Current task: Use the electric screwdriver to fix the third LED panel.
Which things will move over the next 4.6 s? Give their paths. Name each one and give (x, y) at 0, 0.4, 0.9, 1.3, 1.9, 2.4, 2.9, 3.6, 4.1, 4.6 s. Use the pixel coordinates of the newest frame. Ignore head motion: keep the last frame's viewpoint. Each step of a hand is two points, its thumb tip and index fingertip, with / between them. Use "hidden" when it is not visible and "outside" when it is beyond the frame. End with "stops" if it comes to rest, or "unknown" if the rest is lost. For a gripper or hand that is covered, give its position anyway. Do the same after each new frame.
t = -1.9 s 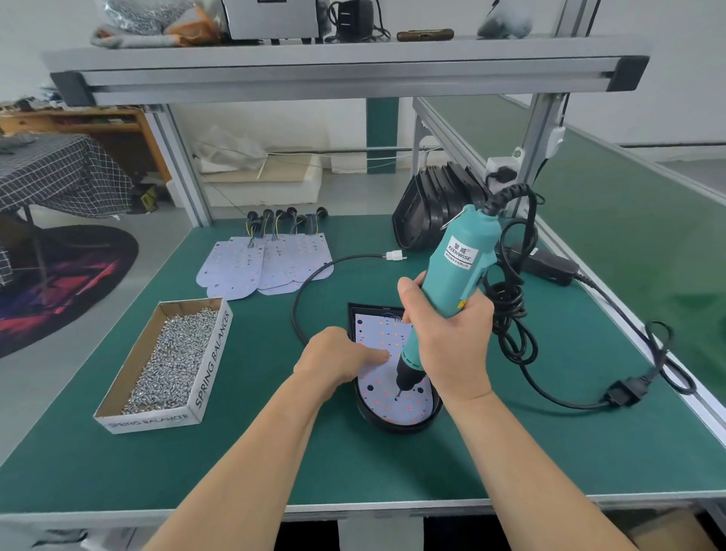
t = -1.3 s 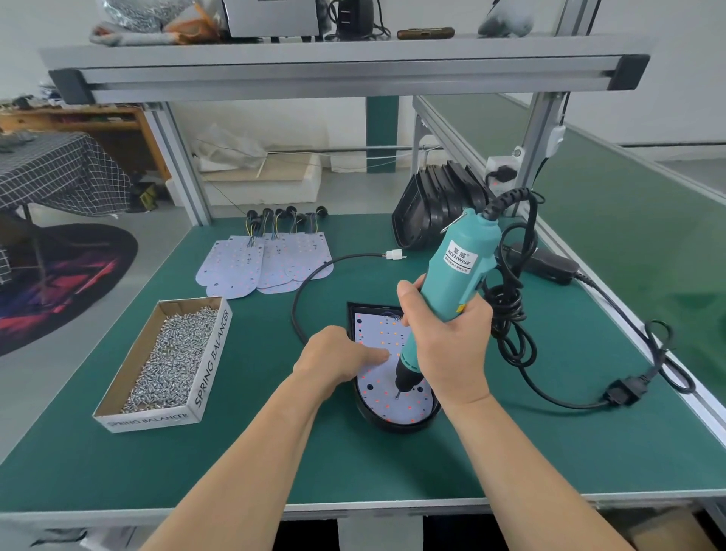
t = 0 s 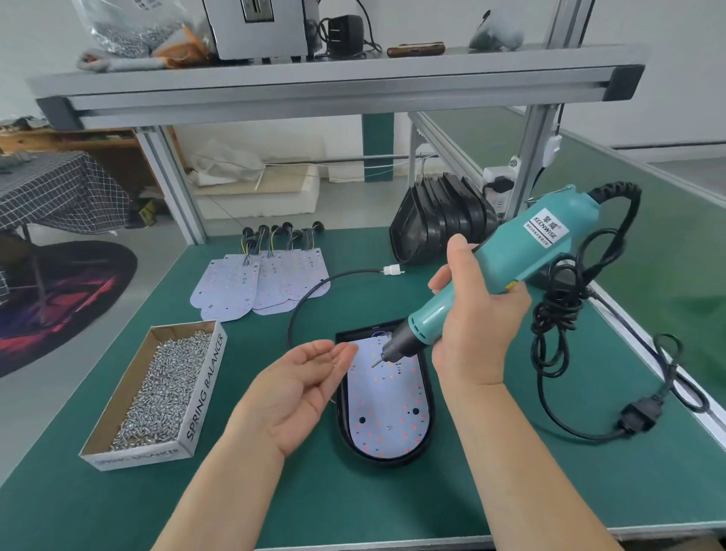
teal electric screwdriver: (493, 269) (496, 251) (488, 245) (496, 244) (497, 245) (480, 253) (417, 225) (390, 247) (383, 252) (380, 250)
small silver screw: (329, 365) (366, 355) (363, 353) (365, 357) (370, 354) (363, 349) (354, 328) (356, 345) stops
left hand: (333, 366)/(337, 347) (355, 356)/(357, 346) (355, 350)/(363, 353) (363, 367)/(372, 358) (369, 365)/(375, 355) (357, 358)/(364, 342) (361, 363)/(332, 353) (383, 367)/(363, 362) stops
right hand: (454, 237)/(450, 256) (454, 226)/(451, 248) (448, 225)/(448, 246) (452, 226)/(450, 248) (453, 227)/(450, 246) (452, 233)/(455, 251) (394, 220)/(398, 233) (364, 243)/(377, 268) (357, 247)/(372, 273) (354, 246)/(365, 266)

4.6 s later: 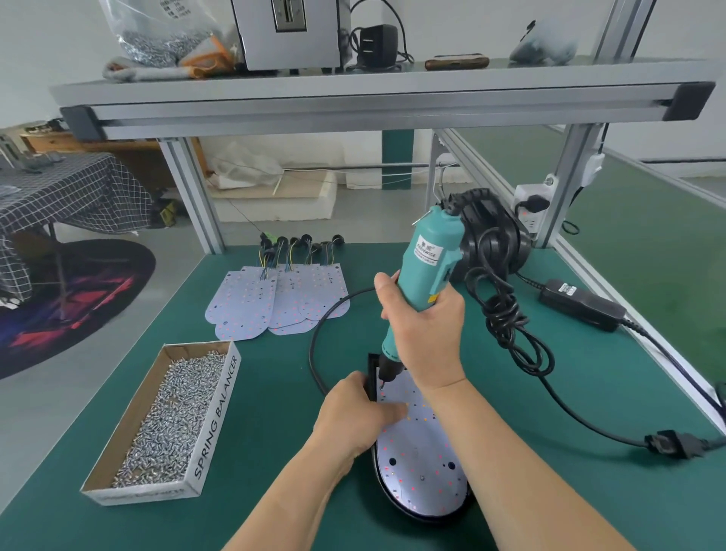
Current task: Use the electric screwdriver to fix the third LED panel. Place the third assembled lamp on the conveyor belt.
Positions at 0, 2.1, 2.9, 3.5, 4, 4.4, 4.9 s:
teal electric screwdriver: (419, 290) (520, 380) stops
assembled LED lamp in black housing: (417, 441) (401, 349) (440, 271) outside hidden hidden hidden
left hand: (408, 410)/(387, 398) (383, 325)/(373, 296) (417, 388)/(403, 351) (432, 393)/(409, 353) unknown
right hand: (383, 275)/(394, 296) (418, 303)/(391, 304) (463, 316)/(461, 316) (703, 287)/(711, 278) unknown

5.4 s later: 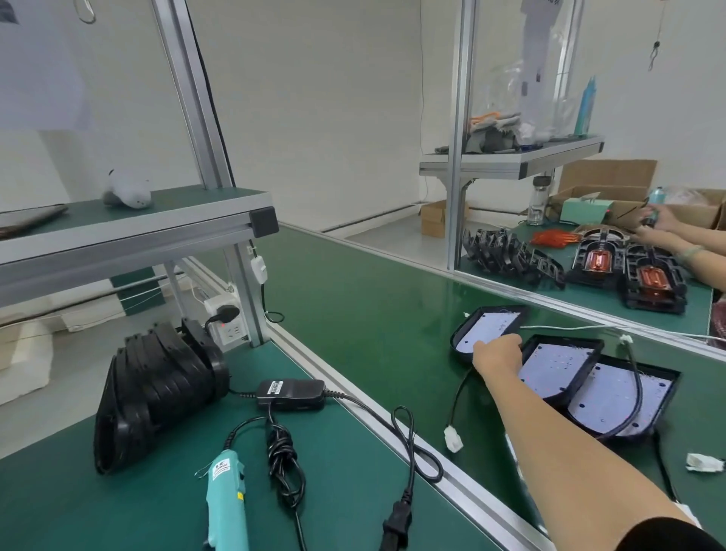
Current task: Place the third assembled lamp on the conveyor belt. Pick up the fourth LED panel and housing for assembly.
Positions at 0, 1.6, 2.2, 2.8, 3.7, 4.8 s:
black plastic lamp housing: (113, 417) (113, 417) (113, 417) (113, 417) (113, 417) outside

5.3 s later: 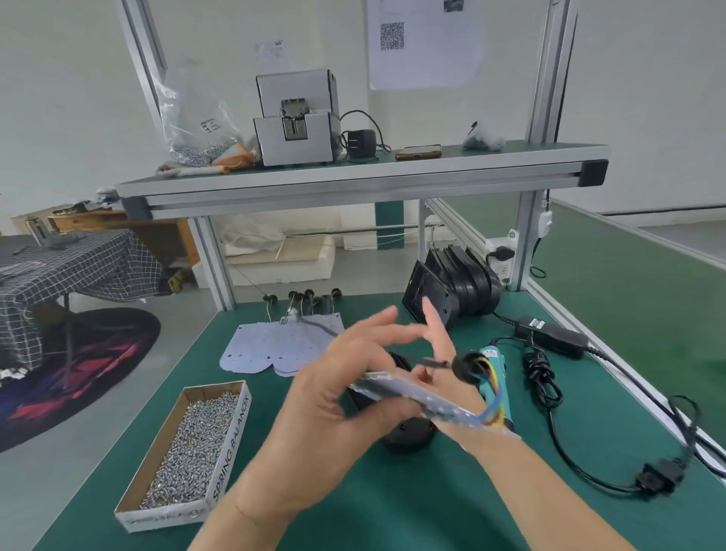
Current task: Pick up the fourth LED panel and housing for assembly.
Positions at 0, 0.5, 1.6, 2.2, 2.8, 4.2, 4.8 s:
white LED panel with cable: (425, 400) (367, 386) (333, 348) (385, 427) (378, 429) (317, 404) (343, 416)
black plastic lamp housing: (399, 418) (399, 418) (399, 418) (408, 388) (414, 389) (358, 362) (384, 368)
left hand: (418, 395)/(403, 389) (359, 367)/(367, 358) (305, 319)/(324, 308) (377, 398)/(384, 393) (364, 395)/(382, 392) (285, 373)/(309, 357) (317, 393)/(337, 384)

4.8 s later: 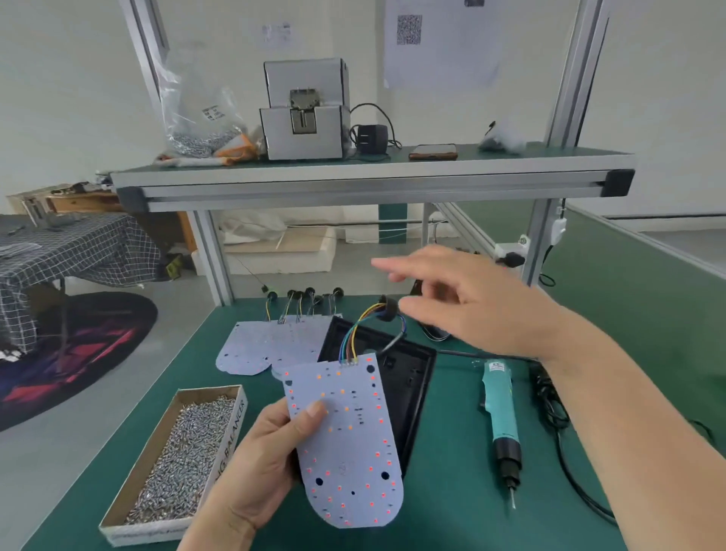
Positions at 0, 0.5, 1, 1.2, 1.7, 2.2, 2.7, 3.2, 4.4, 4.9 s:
white LED panel with cable: (345, 440) (362, 448) (374, 451) (380, 454) (383, 442) (383, 449) (376, 437) (361, 435) (361, 459) (367, 465)
black plastic lamp housing: (389, 386) (373, 385) (395, 388) (400, 390) (400, 394) (405, 404) (385, 402) (369, 425) (358, 466) (366, 471)
left hand: (318, 411)/(339, 402) (354, 413)/(357, 397) (372, 421)/(385, 412) (380, 429)/(397, 421) (383, 430)/(368, 437) (383, 430)/(368, 447) (361, 409)/(374, 404) (315, 398)/(294, 362) (347, 407)/(348, 383) (357, 402)/(358, 386)
right hand: (399, 295)/(370, 259) (384, 353)/(373, 349) (402, 346)/(399, 338) (408, 344)/(416, 340) (411, 363)/(388, 361) (410, 368)/(382, 339) (409, 381)/(411, 390) (395, 381)/(396, 390) (407, 378)/(394, 349) (382, 420)/(388, 420)

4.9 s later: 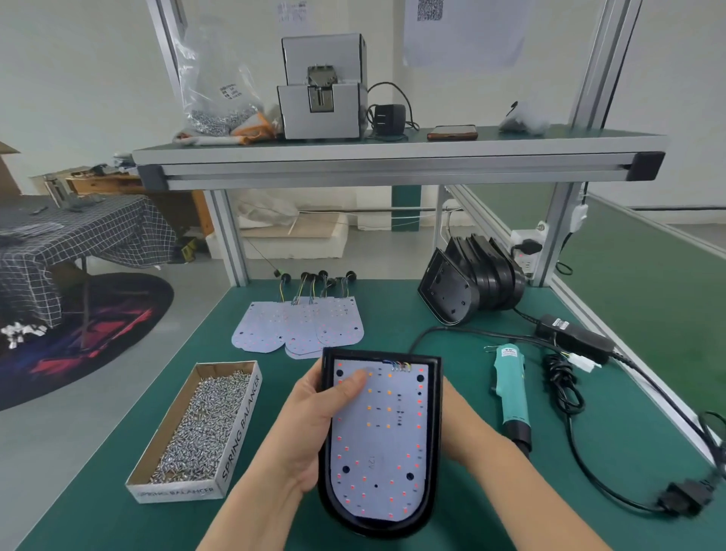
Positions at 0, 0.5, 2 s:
white LED panel with cable: (379, 439) (386, 424) hidden
black plastic lamp housing: (380, 441) (385, 428) (369, 462)
left hand: (371, 378)/(372, 362) (372, 382)/(373, 358) (358, 415)/(366, 415)
right hand: (394, 398)/(400, 397) (408, 372)/(408, 374) (362, 399)/(359, 396)

